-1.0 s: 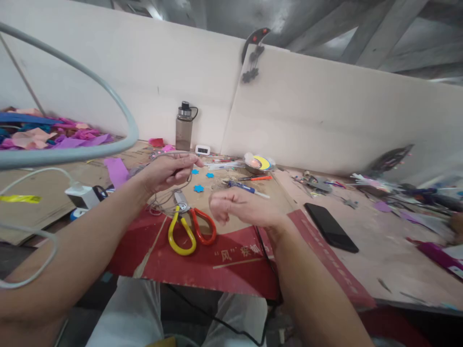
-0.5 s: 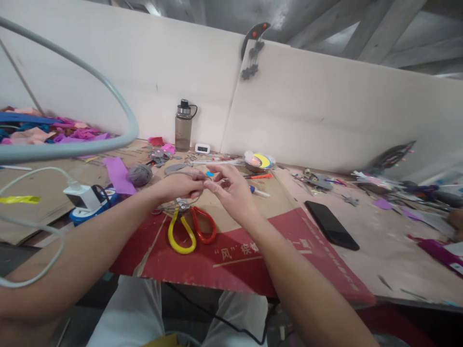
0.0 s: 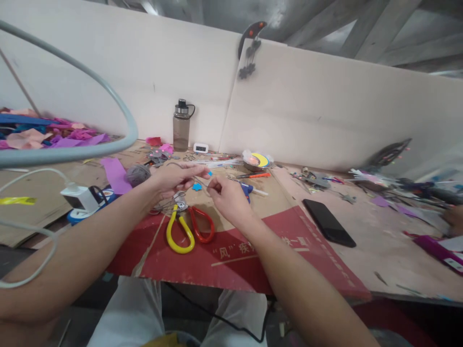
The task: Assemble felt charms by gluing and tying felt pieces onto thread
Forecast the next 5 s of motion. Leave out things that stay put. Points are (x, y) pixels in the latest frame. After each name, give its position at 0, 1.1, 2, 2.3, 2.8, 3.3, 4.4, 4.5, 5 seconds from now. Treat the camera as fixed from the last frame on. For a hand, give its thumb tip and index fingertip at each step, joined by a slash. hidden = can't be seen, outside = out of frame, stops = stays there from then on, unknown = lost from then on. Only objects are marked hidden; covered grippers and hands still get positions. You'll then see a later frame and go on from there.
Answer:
blue glue gun: (246, 189) hidden (236, 184) (235, 184) (245, 171) (230, 158) stops
grey thread: (199, 179) (203, 206) (197, 194) (199, 194) (193, 196) stops
left hand: (205, 170)/(208, 172) (219, 194)/(219, 187) (202, 161)/(202, 172) (200, 165)/(202, 168) (197, 163)/(195, 168) (191, 161)/(187, 165) (193, 160)/(185, 167) stops
right hand: (212, 189)/(209, 191) (220, 172)/(220, 176) (230, 178)/(239, 187) (239, 195)/(240, 194) (242, 179)/(245, 179) (227, 175)/(229, 165) (223, 173)/(230, 167) stops

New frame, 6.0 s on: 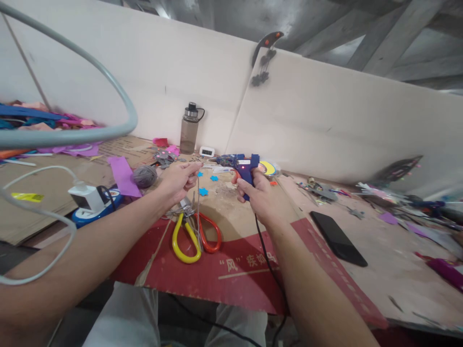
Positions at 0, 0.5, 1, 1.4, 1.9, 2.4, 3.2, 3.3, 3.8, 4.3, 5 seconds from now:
blue glue gun: (244, 166) (241, 167) (245, 165) (244, 181) (234, 190) stops
grey thread: (198, 200) (199, 199) (195, 197) (196, 197) (204, 199) (214, 200) stops
left hand: (204, 164)/(197, 171) (205, 165)/(197, 171) (198, 160)/(190, 166) (199, 163)/(194, 168) (216, 174)/(208, 179) (220, 181)/(216, 187) (224, 182)/(222, 187) (226, 181)/(224, 188) (229, 186)/(221, 196) (227, 185)/(219, 189) (226, 184)/(224, 192)
right hand: (237, 179)/(242, 174) (234, 180)/(241, 177) (238, 179)/(243, 173) (238, 186)/(241, 186) (237, 178)/(236, 170) (228, 183)/(226, 174) (229, 182)/(231, 186) (232, 181)/(233, 187) (236, 177)/(240, 193) (235, 178)/(236, 187) (254, 170)/(237, 180)

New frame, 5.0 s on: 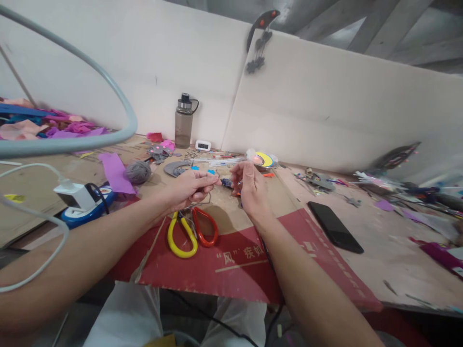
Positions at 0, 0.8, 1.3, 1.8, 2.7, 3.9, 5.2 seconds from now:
scissors with yellow and red handles: (190, 222) (190, 222) (190, 222) (190, 222) (190, 222) (188, 215) (220, 187)
grey thread: (210, 196) (213, 202) (211, 201) (214, 200) (209, 198) (148, 167) (138, 200)
left hand: (220, 177)/(219, 185) (226, 187)/(223, 197) (225, 188)/(227, 194) (224, 182)/(215, 188) (223, 179)/(217, 182) (142, 114)/(144, 113) (161, 174)/(160, 172)
right hand: (248, 161)/(232, 173) (226, 169)/(233, 180) (232, 165)/(227, 174) (230, 166)/(223, 175) (227, 171)/(228, 181) (201, 230)/(196, 216) (223, 194)/(218, 172)

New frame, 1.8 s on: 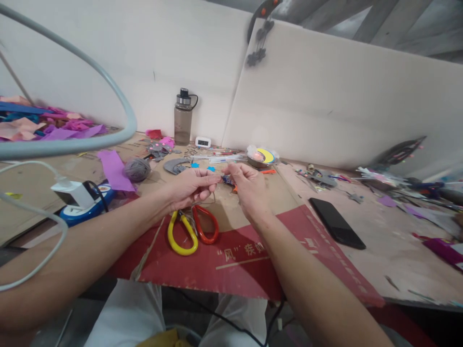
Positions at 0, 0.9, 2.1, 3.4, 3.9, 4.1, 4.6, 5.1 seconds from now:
scissors with yellow and red handles: (190, 219) (190, 219) (187, 213) (219, 184) (222, 181) (218, 183) (215, 187) (215, 187)
grey thread: (213, 197) (208, 195) (146, 164) (137, 198) (174, 177) stops
left hand: (223, 178)/(214, 185) (223, 176)/(217, 179) (138, 110)/(140, 108) (159, 171)/(159, 169) (194, 149)/(193, 153) (194, 148)/(195, 153) (195, 151)/(194, 159) (195, 150)/(193, 158)
right hand: (230, 163)/(222, 172) (227, 168)/(227, 178) (201, 227)/(196, 213) (223, 191)/(217, 169) (217, 182)/(214, 173) (214, 184)/(213, 177) (213, 187)/(213, 179) (213, 188)/(211, 182)

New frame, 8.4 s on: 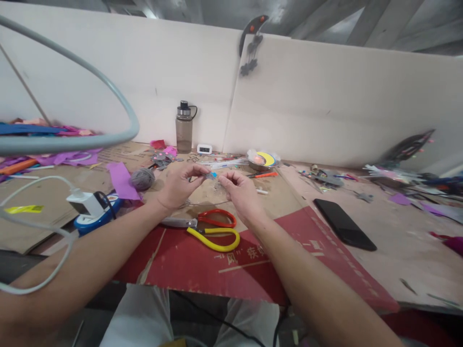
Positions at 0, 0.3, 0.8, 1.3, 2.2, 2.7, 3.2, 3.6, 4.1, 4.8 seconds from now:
left hand: (206, 176)/(207, 173) (213, 176)/(210, 170) (204, 178)/(207, 169) (202, 180)/(212, 171) (209, 170)/(210, 181) (204, 181)/(213, 172) (212, 178)/(210, 178) (213, 177)/(210, 177) (214, 179)/(212, 181) (214, 180)/(212, 182)

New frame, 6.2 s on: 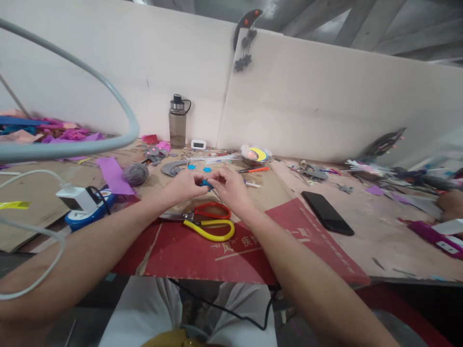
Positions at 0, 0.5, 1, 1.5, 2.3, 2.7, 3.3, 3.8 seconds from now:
scissors with yellow and red handles: (200, 221) (200, 221) (194, 221) (218, 169) (217, 178) stops
grey thread: (211, 175) (202, 174) (177, 185) (190, 177) (198, 178) (198, 180) (182, 189) (183, 189)
blue felt star: (205, 182) (191, 166) (171, 150) (179, 150) (186, 154) (184, 153) (176, 152) (174, 153)
left hand: (206, 188)/(207, 190) (195, 169)/(192, 171) (173, 152)/(172, 153) (182, 153)/(178, 154) (191, 158)/(188, 158) (188, 158)/(185, 160) (178, 160)/(183, 159) (179, 160)/(182, 158)
right hand: (210, 178)/(212, 181) (207, 201)/(207, 206) (208, 227)/(196, 208) (219, 183)/(213, 152) (212, 180)/(209, 176) (214, 181)/(209, 175) (218, 182)/(214, 174) (218, 182)/(212, 173)

